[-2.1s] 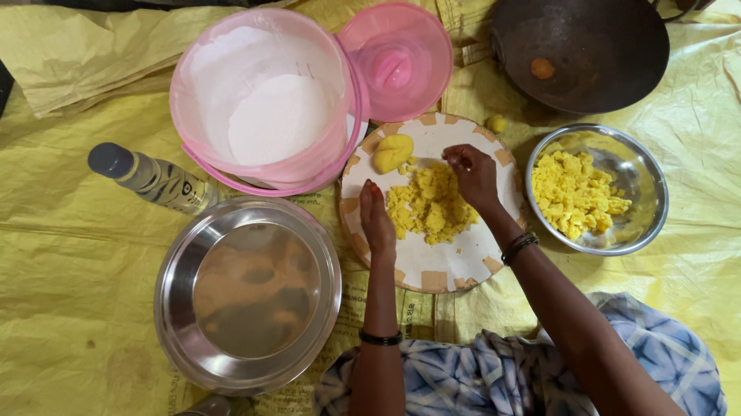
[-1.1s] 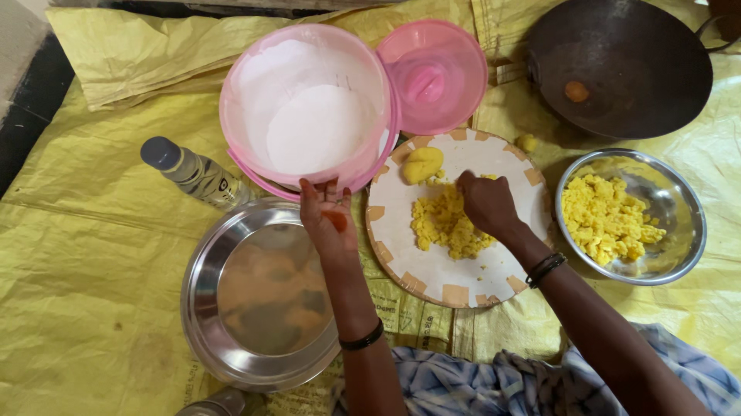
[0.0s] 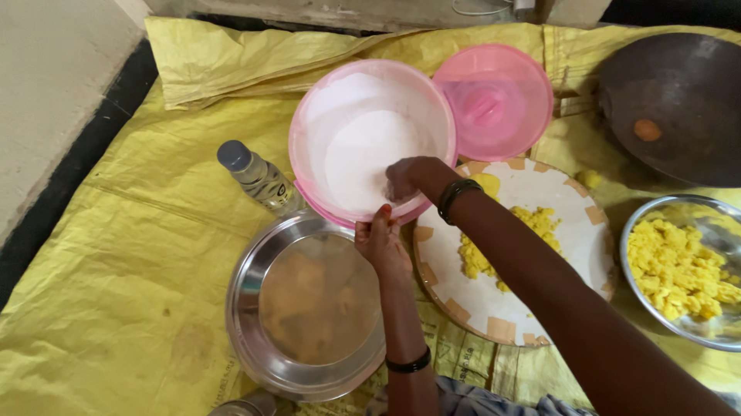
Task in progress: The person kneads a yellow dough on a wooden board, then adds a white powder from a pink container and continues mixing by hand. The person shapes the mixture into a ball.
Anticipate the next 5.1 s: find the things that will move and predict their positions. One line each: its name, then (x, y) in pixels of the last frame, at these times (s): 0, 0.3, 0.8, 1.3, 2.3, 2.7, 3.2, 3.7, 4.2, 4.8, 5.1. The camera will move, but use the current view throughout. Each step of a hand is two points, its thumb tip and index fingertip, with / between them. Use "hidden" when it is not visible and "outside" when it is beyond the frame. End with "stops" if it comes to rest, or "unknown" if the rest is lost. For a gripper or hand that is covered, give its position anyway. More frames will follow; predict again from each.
left hand: (383, 207)/(376, 209) (384, 206)/(376, 207) (388, 207)/(380, 200) (405, 211)/(394, 201) (451, 215)/(454, 204) (449, 215)/(450, 203) (382, 209)/(379, 204) (378, 203)/(365, 188) (378, 205)/(361, 193) (410, 205)/(384, 202) (432, 212)/(403, 205)
right hand: (399, 198)/(400, 189) (404, 210)/(403, 194) (382, 147)/(383, 130) (522, 185)/(511, 156) (540, 241)/(539, 232) (564, 225)/(562, 221) (450, 140)/(449, 121) (389, 193)/(397, 180) (393, 187)/(387, 174) (527, 188)/(524, 170) (522, 249)/(524, 237)

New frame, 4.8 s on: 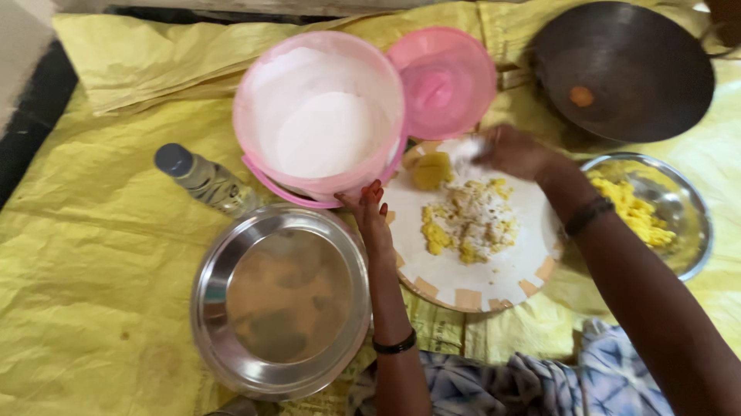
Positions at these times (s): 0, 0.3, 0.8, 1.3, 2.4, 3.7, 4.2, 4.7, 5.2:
left hand: (365, 188)/(339, 190) (387, 194)/(359, 191) (400, 195)/(392, 184) (397, 197)/(388, 187) (397, 200)/(390, 189) (437, 202)/(439, 191) (427, 201)/(424, 189) (420, 200)/(421, 190) (430, 200)/(420, 188)
right hand: (471, 162)/(468, 146) (474, 221)/(475, 210) (506, 199)/(498, 186) (453, 201)/(454, 181) (453, 245)/(453, 202) (480, 192)/(483, 174) (445, 237)/(454, 199) (459, 217)/(448, 194) (449, 233)/(453, 201)

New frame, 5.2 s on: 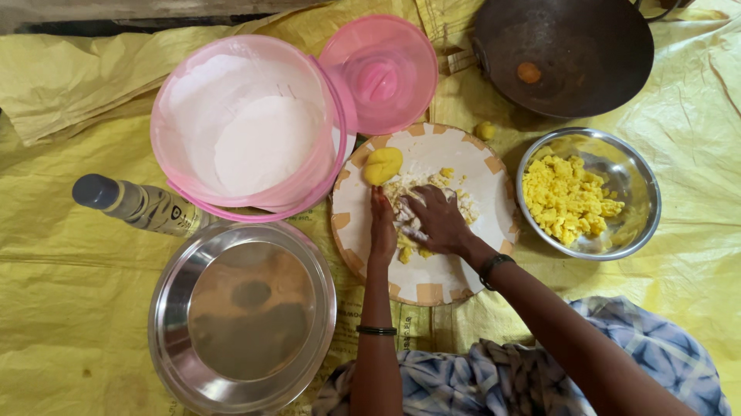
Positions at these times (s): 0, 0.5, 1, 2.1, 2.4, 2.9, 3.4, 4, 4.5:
left hand: (382, 200)/(374, 186) (385, 197)/(391, 184) (381, 198)/(386, 184) (400, 213)/(379, 197) (400, 205)/(402, 189) (409, 203)/(388, 187) (408, 201)/(386, 187) (397, 204)/(395, 186) (413, 209)/(407, 190)
right hand: (404, 231)/(406, 197) (427, 188)/(440, 173) (411, 225)/(416, 199) (416, 227)/(413, 198) (439, 220)/(432, 208) (425, 185)/(422, 172) (423, 173)/(427, 171) (414, 245)/(410, 213) (427, 212)/(417, 188)

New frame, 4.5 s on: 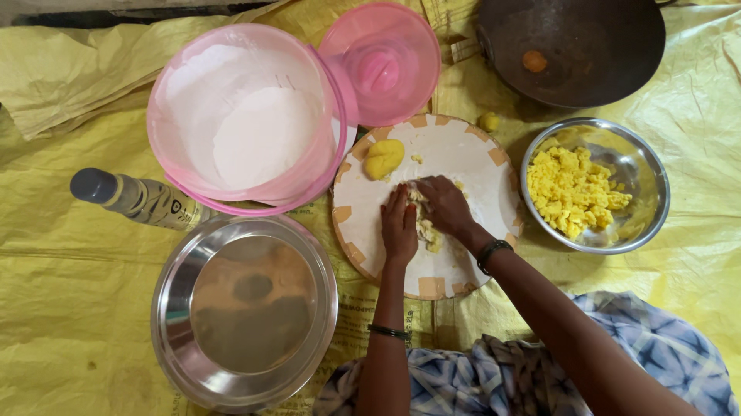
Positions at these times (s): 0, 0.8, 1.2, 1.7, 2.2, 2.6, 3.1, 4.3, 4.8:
left hand: (411, 205)/(406, 185) (426, 203)/(418, 179) (421, 203)/(417, 187) (409, 197)/(390, 180) (402, 196)/(387, 179) (387, 192)/(395, 180) (384, 197)/(379, 181) (427, 202)/(419, 182) (449, 233)/(392, 188)
right hand: (426, 207)/(416, 183) (422, 197)/(418, 176) (429, 185)/(425, 177) (443, 177)/(449, 161) (405, 197)/(397, 184) (399, 248)/(402, 205) (394, 222)/(388, 193) (437, 207)/(449, 180) (419, 191)/(420, 179)

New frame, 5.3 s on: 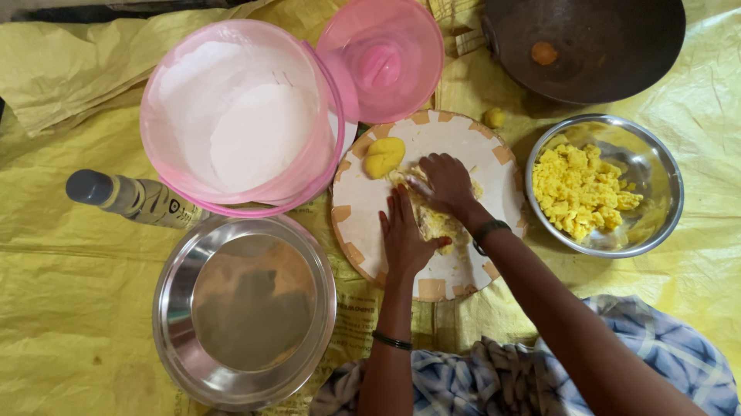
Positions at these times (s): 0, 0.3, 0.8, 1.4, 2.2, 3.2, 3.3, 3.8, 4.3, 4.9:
crumbly yellow dough: (434, 210) (427, 206) (427, 201) (426, 191) (445, 200) (435, 193) (432, 189) (432, 205) (425, 193) (425, 204)
left hand: (450, 240)/(400, 186) (427, 227)/(393, 182) (394, 198)/(383, 182) (418, 217)/(378, 211) (430, 209)/(430, 195) (420, 205)/(409, 184) (420, 205)/(411, 185) (407, 203)/(399, 184) (381, 201)/(375, 184) (391, 201)/(380, 185)
right hand: (410, 183)/(422, 172) (422, 230)/(437, 191) (398, 212)/(399, 177) (397, 197)/(404, 169) (464, 168)/(470, 155) (421, 177)/(427, 176) (418, 169)/(425, 168) (415, 211)/(418, 187) (398, 190)/(406, 174) (408, 227)/(419, 191)

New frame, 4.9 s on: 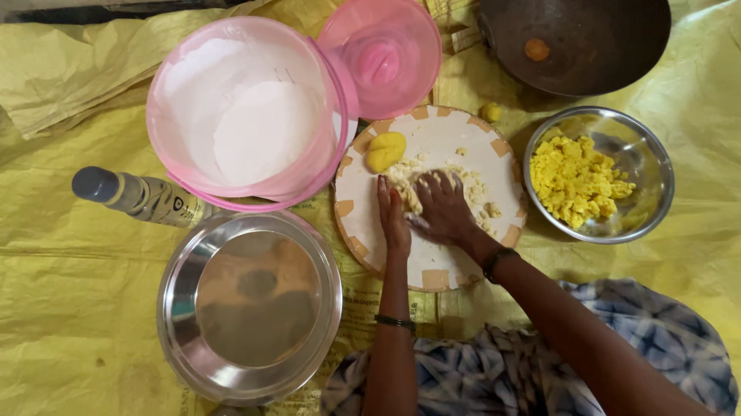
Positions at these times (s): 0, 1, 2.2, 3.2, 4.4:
crumbly yellow dough: (425, 193) (435, 189) (439, 201) (430, 179) (424, 204)
left hand: (392, 191)/(380, 176) (421, 186)/(369, 175) (426, 192)/(422, 175) (420, 190)/(407, 174) (392, 185)/(396, 176)
right hand: (409, 216)/(419, 181) (451, 162)/(452, 149) (437, 206)/(436, 188) (413, 151)/(423, 152) (409, 223)/(403, 193)

